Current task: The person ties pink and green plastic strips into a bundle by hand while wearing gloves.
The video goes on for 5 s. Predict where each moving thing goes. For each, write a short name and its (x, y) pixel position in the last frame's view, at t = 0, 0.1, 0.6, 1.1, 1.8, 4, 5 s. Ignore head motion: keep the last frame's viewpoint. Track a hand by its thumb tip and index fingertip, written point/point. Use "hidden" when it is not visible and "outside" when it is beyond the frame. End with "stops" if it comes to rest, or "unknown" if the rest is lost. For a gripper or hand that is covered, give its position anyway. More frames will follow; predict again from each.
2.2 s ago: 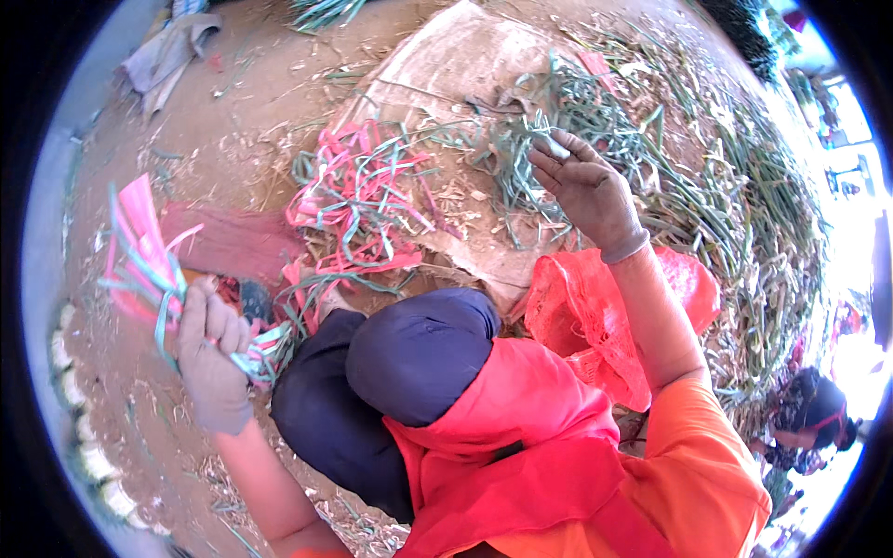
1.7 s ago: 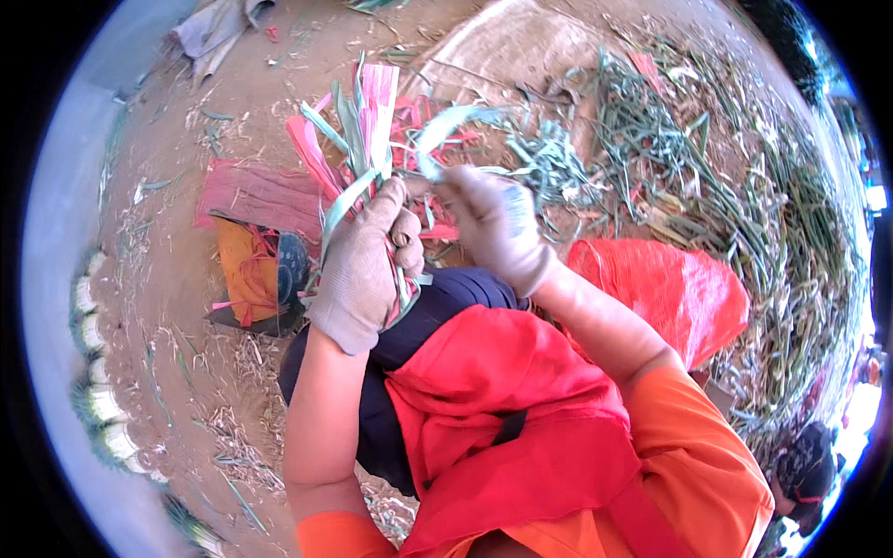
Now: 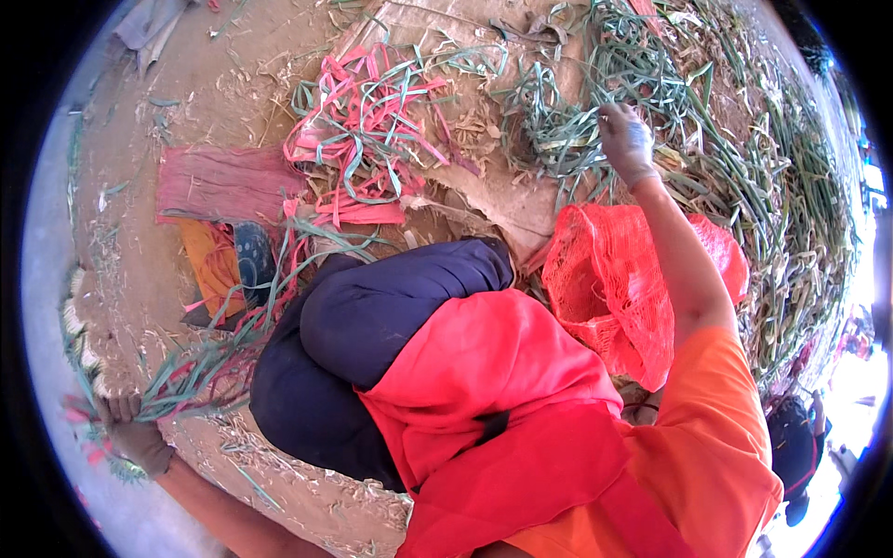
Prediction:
bundle of pink and green plastic strips: (160, 398) (154, 379) (169, 278) (202, 242) (173, 284) (165, 351) (170, 272)
green plastic strip: hidden hidden (598, 95) (560, 71) (315, 271) hidden hidden
left hand: (105, 400)/(108, 396) (99, 373)/(104, 366) (166, 264)/(182, 256) (221, 231)/(258, 234) (177, 262)/(191, 236) (125, 325)/(127, 333) (175, 263)/(198, 255)
right hand: (602, 120)/(601, 110) (570, 126)/(563, 110) (653, 77)/(635, 75) (574, 92)/(554, 81) (451, 243)/(437, 238) (585, 138)/(573, 110) (561, 26)/(537, 35)

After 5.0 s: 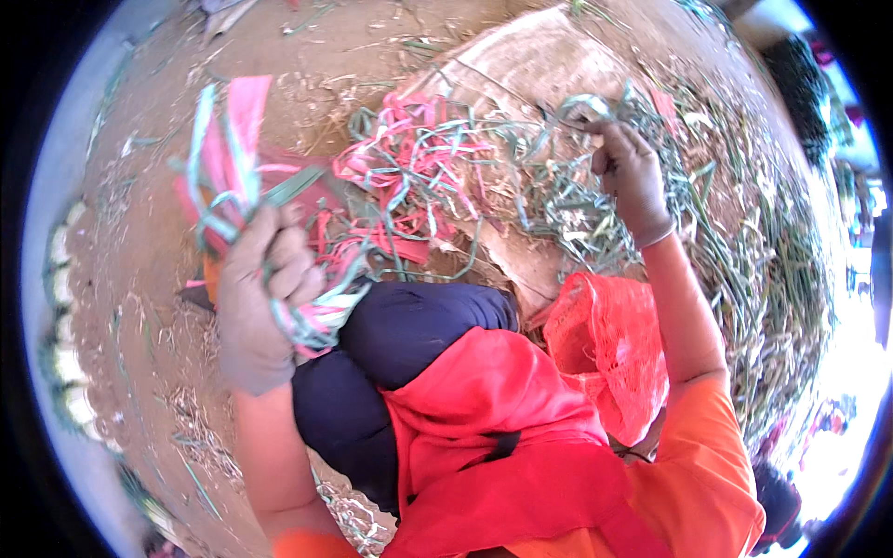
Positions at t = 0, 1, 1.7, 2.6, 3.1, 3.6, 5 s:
bundle of pink and green plastic strips: (254, 216) (237, 224) (192, 295) (180, 304) (218, 243) (282, 179) (335, 169)
green plastic strip: (579, 109) (349, 257) (413, 256) hidden hidden hidden hidden
green plastic strip: hidden hidden hidden hidden (632, 146) (551, 102) (419, 193)
left hand: (261, 210)/(292, 212) (251, 201)/(278, 186) (160, 300)/(161, 270) (163, 271)/(175, 273) (228, 231)/(238, 231) (309, 175)/(341, 180) (361, 146)/(386, 151)
right hand: (610, 126)/(590, 129) (429, 292)/(429, 277) (574, 239)/(573, 232) (566, 190)/(562, 181) (654, 135)/(641, 137) (569, 110)/(541, 98) (456, 220)/(454, 202)

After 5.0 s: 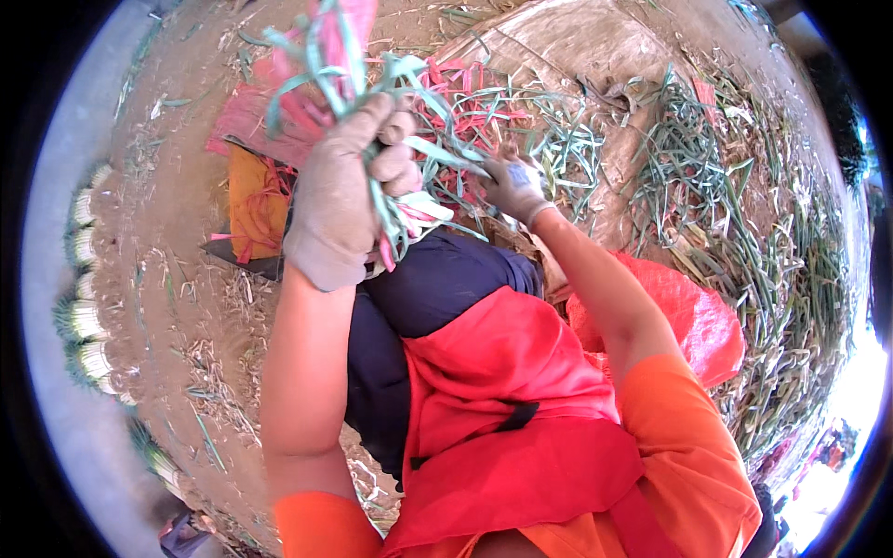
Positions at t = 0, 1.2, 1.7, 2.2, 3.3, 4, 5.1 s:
bundle of pink and green plastic strips: (356, 119) (340, 123) (308, 128) (270, 136) (130, 378) (305, 131) (242, 176)
green plastic strip: hidden (486, 45) (391, 188) (410, 201) (377, 236) hidden hidden
green plastic strip: hidden hidden hidden hidden hidden (679, 136) (387, 204)
left hand: (383, 97)/(407, 103) (365, 117)/(393, 128) (321, 109)/(348, 108) (285, 115)/(310, 105) (72, 357)/(66, 348) (310, 117)/(336, 127) (274, 160)/(275, 129)
right hand: (481, 186)/(480, 168) (485, 64)/(465, 77) (435, 217)/(441, 223) (512, 243)/(512, 247) (620, 208)/(622, 201) (707, 141)/(692, 134) (464, 225)/(465, 219)

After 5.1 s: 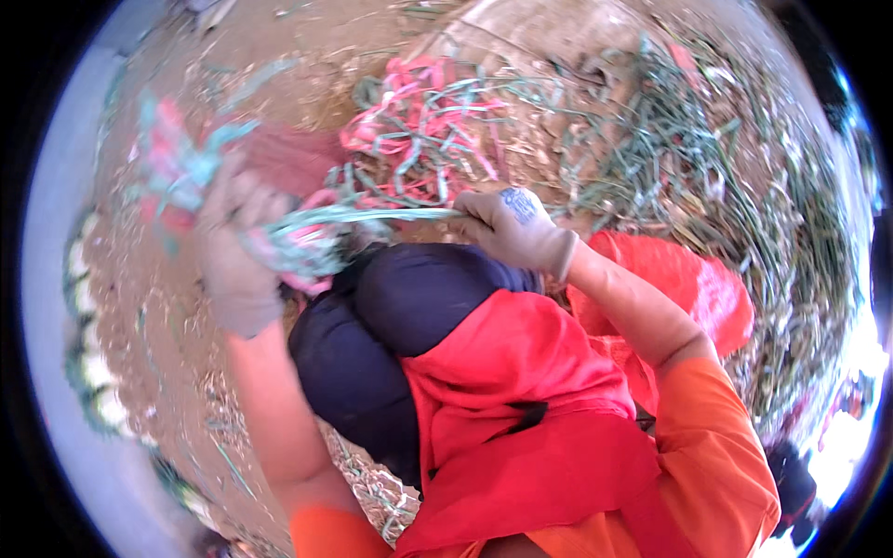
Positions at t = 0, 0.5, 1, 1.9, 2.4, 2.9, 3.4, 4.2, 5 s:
bundle of pink and green plastic strips: (223, 206) (162, 362) (225, 253) (268, 177) (245, 199) (254, 204) (246, 199) (242, 197) (260, 182)
green plastic strip: hidden hidden hidden (612, 93) (564, 107) (637, 89) (596, 38) (525, 47) (353, 312)
left hand: (253, 185)/(251, 151) (117, 353)/(115, 343) (212, 230)/(219, 232) (284, 157)/(314, 166) (261, 170)/(282, 171) (260, 177)/(280, 175) (257, 182)/(275, 179) (260, 182)/(279, 193) (266, 168)/(304, 164)
right hand: (460, 226)/(461, 219) (641, 199)/(642, 199) (590, 182)/(582, 172) (664, 90)/(654, 81) (605, 47)/(581, 41) (640, 103)/(643, 99) outside outside (321, 296)/(306, 286)

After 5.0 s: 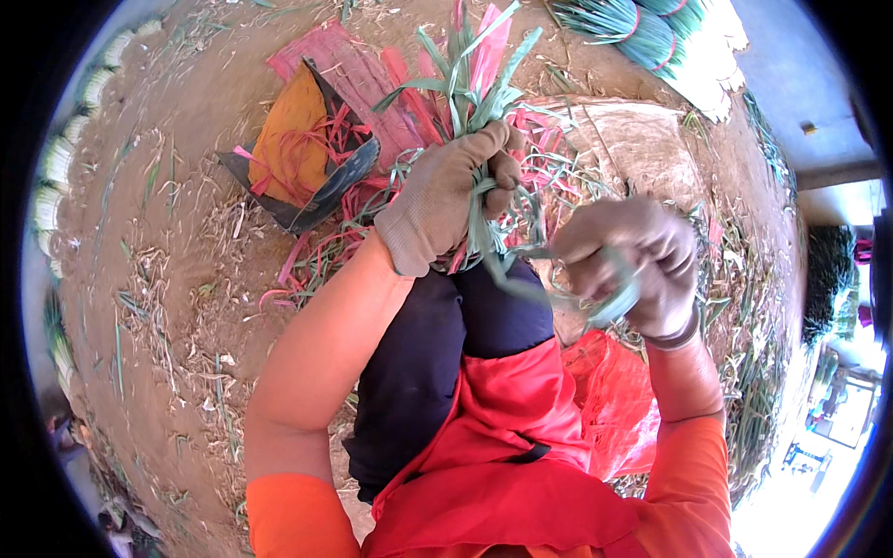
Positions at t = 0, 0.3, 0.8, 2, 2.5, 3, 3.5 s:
bundle of pink and green plastic strips: (472, 126) (439, 119) (455, 125) (493, 162) (498, 164) (498, 159) (477, 154)
green plastic strip: (537, 290) (396, 383) (420, 372) (512, 312) (501, 326) (526, 305) (514, 298)
left hand: (493, 123)/(520, 148) (461, 114)/(492, 136) (483, 116)/(510, 138) (519, 234)/(509, 203) (528, 193)/(525, 206) (518, 193)/(519, 206) (498, 180)/(505, 195)
right hand: (613, 268)/(591, 252) (598, 242)/(590, 226) (539, 202)/(543, 185) (603, 171)/(600, 166) (577, 169)/(567, 169) (558, 142)/(557, 153) (577, 154)/(556, 151)

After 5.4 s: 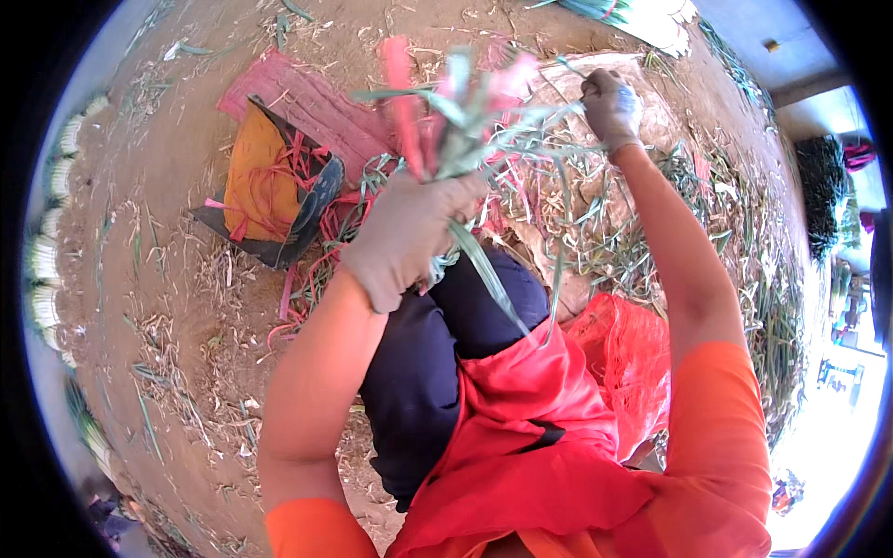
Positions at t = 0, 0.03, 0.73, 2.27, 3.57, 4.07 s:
bundle of pink and green plastic strips: (446, 153) (428, 151) (421, 152) (159, 298) (187, 296) (371, 147)
green plastic strip: (502, 293) (501, 291) (492, 261) (421, 240) hidden hidden
green plastic strip: hidden hidden hidden hidden (673, 208) (622, 156)
left hand: (474, 179)/(473, 195) (465, 177)/(464, 196) (441, 157)/(465, 168) (134, 303)/(124, 294) (197, 301)/(212, 290) (388, 158)/(404, 187)
right hand: (590, 85)/(591, 84) (592, 82)/(592, 81) (496, 196)/(497, 185) (632, 232)/(625, 236) (686, 207)/(686, 198) (635, 176)/(636, 158)

